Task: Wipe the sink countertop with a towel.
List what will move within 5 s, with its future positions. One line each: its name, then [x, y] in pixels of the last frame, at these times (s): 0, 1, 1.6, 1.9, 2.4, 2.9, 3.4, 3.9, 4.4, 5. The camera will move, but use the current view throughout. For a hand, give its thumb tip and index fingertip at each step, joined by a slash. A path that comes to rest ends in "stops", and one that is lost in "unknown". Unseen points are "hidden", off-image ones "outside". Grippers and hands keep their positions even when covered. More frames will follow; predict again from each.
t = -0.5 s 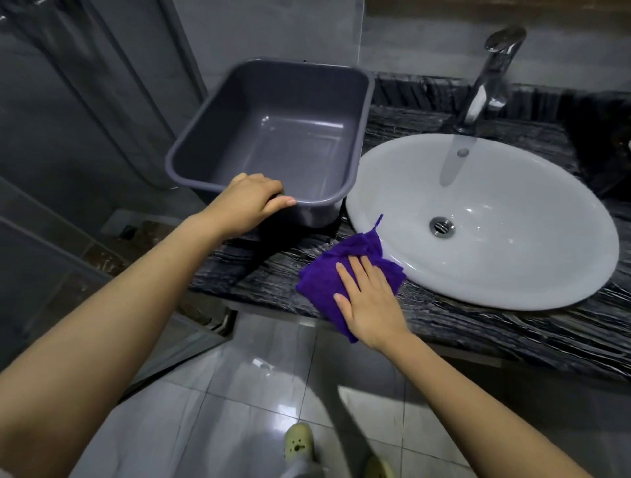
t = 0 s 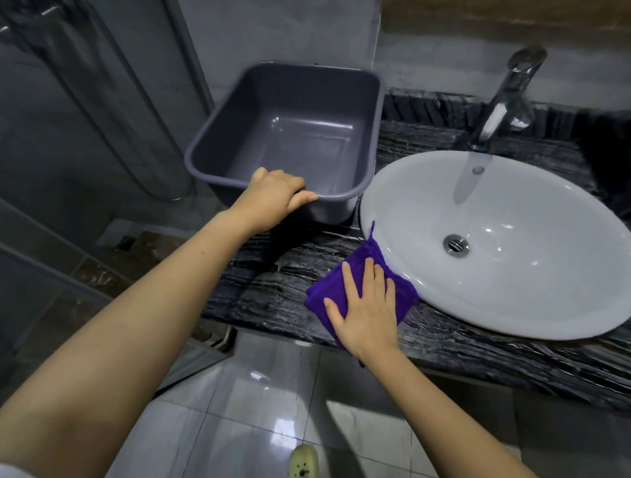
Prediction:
purple towel: [359, 294] [286, 286] [336, 274] [266, 275] [311, 297] [276, 275] [367, 314] [419, 341] [428, 345] [550, 353]
left hand: [314, 189]/[296, 191] [286, 186]/[272, 193] [286, 187]/[271, 195] [286, 186]/[273, 189] [288, 205]/[277, 180] [275, 213]/[274, 169] [279, 210]/[272, 169] [375, 296]/[377, 269] [397, 360]/[423, 320] [527, 337]/[525, 317]
right hand: [329, 298]/[349, 269] [261, 297]/[265, 268] [309, 275]/[322, 247] [233, 275]/[247, 244] [285, 310]/[293, 283] [235, 279]/[254, 248] [343, 325]/[351, 292] [420, 343]/[424, 315] [441, 372]/[449, 353] [582, 350]/[567, 330]

